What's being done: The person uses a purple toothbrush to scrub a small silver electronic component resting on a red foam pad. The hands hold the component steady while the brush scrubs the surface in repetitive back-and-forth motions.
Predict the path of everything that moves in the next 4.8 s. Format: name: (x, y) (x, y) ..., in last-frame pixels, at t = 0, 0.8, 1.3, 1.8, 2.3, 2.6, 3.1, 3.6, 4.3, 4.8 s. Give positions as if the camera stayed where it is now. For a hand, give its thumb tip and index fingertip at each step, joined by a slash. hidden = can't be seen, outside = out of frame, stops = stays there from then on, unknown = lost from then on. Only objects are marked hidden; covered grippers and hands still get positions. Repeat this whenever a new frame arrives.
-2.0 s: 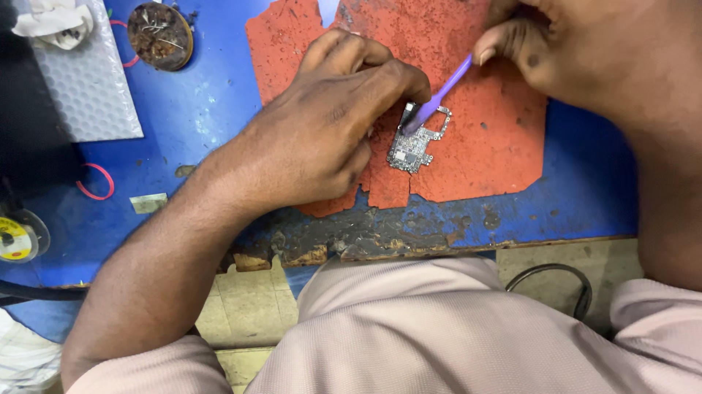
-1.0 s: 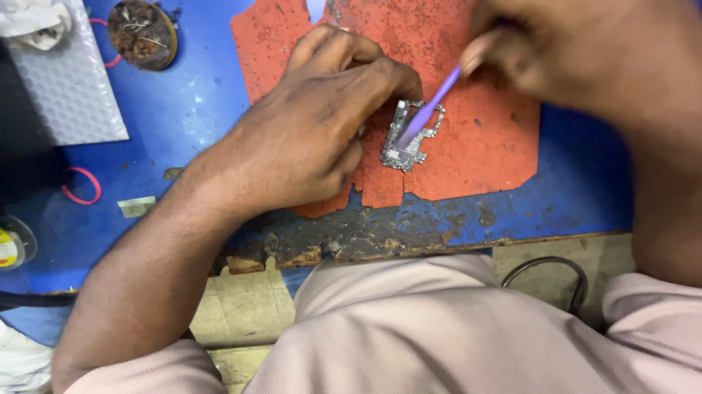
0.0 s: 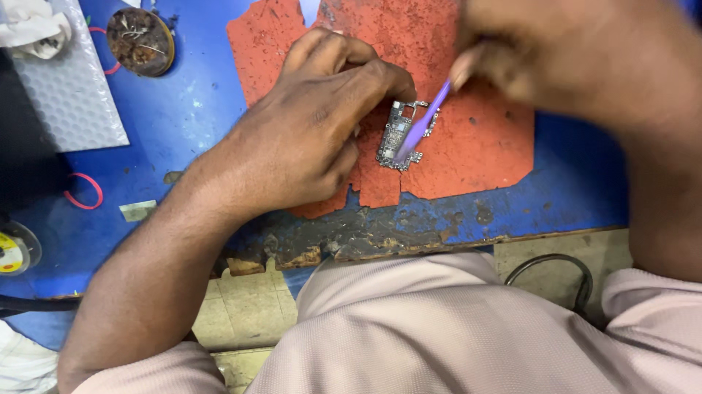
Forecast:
purple toothbrush: (424, 120) (427, 98) (401, 137) (417, 102) (409, 127) (401, 145) (429, 98) (402, 148) (406, 148) (438, 106)
left hand: (358, 129)/(407, 89) (355, 129)/(409, 70) (345, 132)/(413, 70) (348, 130)/(412, 71) (346, 133)/(415, 71) (353, 134)/(414, 72) (355, 134)/(412, 83) (354, 135)/(412, 94) stops
right hand: (459, 74)/(476, 47) (469, 43)/(480, 22) (451, 78)/(473, 62) (454, 54)/(474, 37) (453, 70)/(473, 51) (448, 82)/(462, 62) (468, 44)/(483, 19) (453, 89)/(469, 70) (447, 107)/(462, 83) (465, 52)/(487, 35)

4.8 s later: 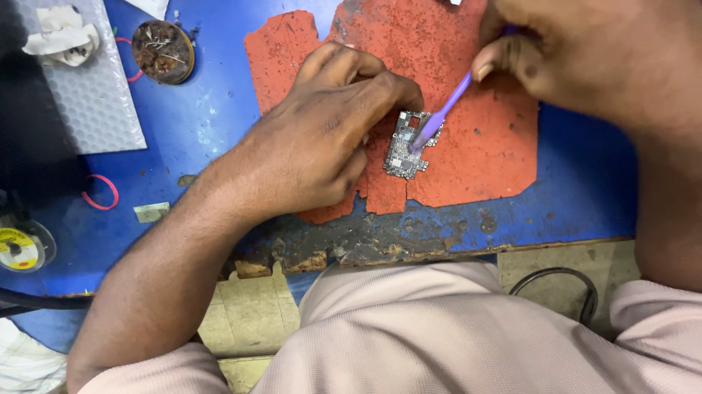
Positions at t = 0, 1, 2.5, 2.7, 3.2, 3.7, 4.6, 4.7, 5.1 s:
purple toothbrush: (442, 113) (445, 109) (409, 132) (426, 110) (404, 144) (427, 115) (401, 155) (414, 136) (426, 115)
right hand: (469, 62)/(491, 45) (479, 47)/(493, 38) (455, 74)/(472, 60) (467, 62)/(483, 43) (448, 89)/(470, 71) (465, 69)/(482, 49) (450, 93)/(461, 80) (458, 89)/(467, 71) (463, 66)/(485, 50)

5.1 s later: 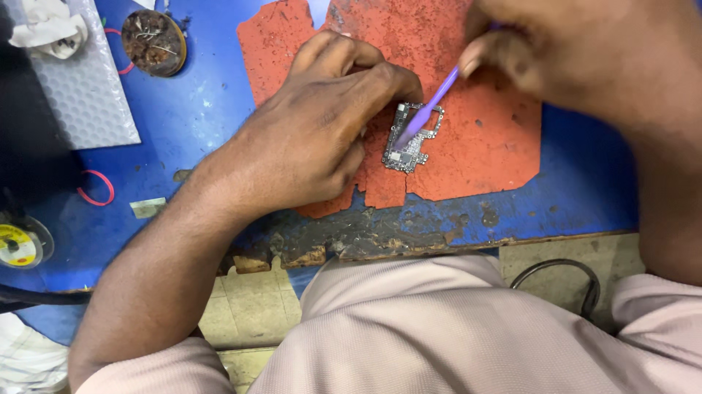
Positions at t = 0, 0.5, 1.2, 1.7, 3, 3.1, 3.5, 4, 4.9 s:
purple toothbrush: (428, 107) (407, 143) (411, 132) (424, 116) (427, 86) (424, 93) (411, 123) (421, 135) (417, 138)
left hand: (357, 133)/(411, 92) (367, 129)/(412, 103) (367, 130)/(414, 96) (356, 128)/(411, 88) (346, 110)/(395, 71) (347, 111)/(392, 74) (354, 114)/(394, 79) (333, 96)/(382, 71) (369, 108)/(386, 82)
right hand: (466, 55)/(490, 39) (462, 84)/(471, 63) (459, 81)/(478, 58) (457, 70)/(476, 45) (464, 46)/(480, 27) unknown

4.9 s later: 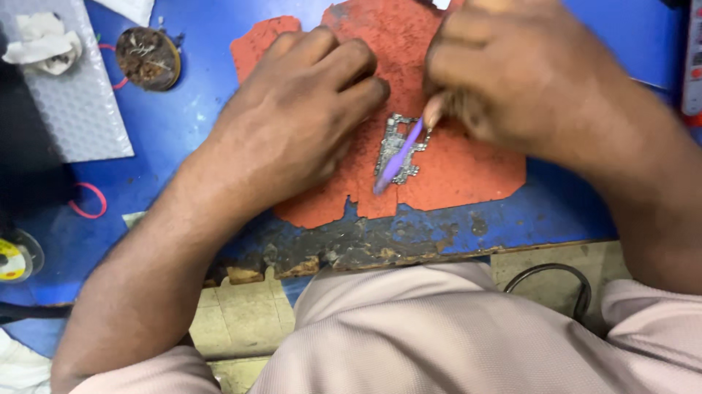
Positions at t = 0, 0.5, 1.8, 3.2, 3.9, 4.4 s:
purple toothbrush: (401, 153) (412, 133) (417, 115) (408, 114) (402, 110) (380, 152)
small silver circuit board: (400, 151) (400, 151) (396, 130) (376, 144) stops
left hand: (355, 125)/(370, 100) (348, 127)/(362, 103) (391, 172)/(383, 83) (345, 129)/(357, 116) stops
right hand: (435, 108)/(460, 83) (451, 84)/(464, 69) (457, 71)/(454, 54) (440, 76)/(447, 49) (434, 66)/(448, 47) (436, 96)/(442, 83)

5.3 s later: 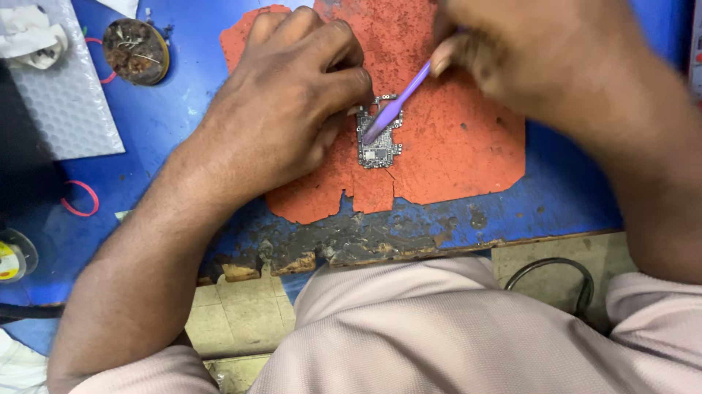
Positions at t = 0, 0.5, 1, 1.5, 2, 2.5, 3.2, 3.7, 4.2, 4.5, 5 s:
purple toothbrush: (398, 103) (380, 138) (410, 94) (386, 136) (391, 134) (403, 104) (401, 115) (397, 139) (408, 119) (413, 91) (386, 131)
right hand: (432, 60)/(449, 34) (426, 92)/(442, 68) (441, 56)/(449, 31) (437, 74)/(441, 65) (432, 86)/(446, 63) (451, 53)/(457, 39) (449, 57)/(450, 43) (443, 87)/(451, 69) (439, 75)/(452, 52) (452, 47)/(456, 33) (431, 73)/(454, 53)

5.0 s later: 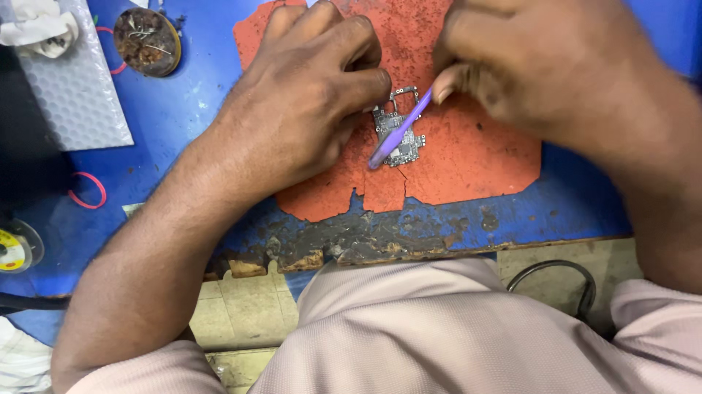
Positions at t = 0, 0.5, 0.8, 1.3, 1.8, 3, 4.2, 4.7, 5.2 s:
purple toothbrush: (401, 129) (433, 85) (427, 96) (397, 124) (428, 92) (401, 119) (459, 72) (440, 71) hidden
small silver circuit board: (399, 129) (397, 129) (397, 131) (397, 132) (404, 125) (403, 126) (417, 105) (435, 61) (432, 64)
left hand: (356, 121)/(373, 103) (355, 121)/(365, 109) (356, 122)/(363, 111) (357, 124)/(363, 113) (356, 126)/(363, 112) (361, 128)/(377, 112) (374, 136)/(389, 89) (396, 154)/(418, 42) (398, 153)/(414, 25)
right hand: (449, 71)/(474, 51) (473, 30)/(488, 27) (468, 51)/(485, 34) (444, 81)/(476, 57) (465, 48)/(482, 33) (448, 71)/(473, 51) (532, 3)/(518, 28) (498, 19)/(493, 17) unknown

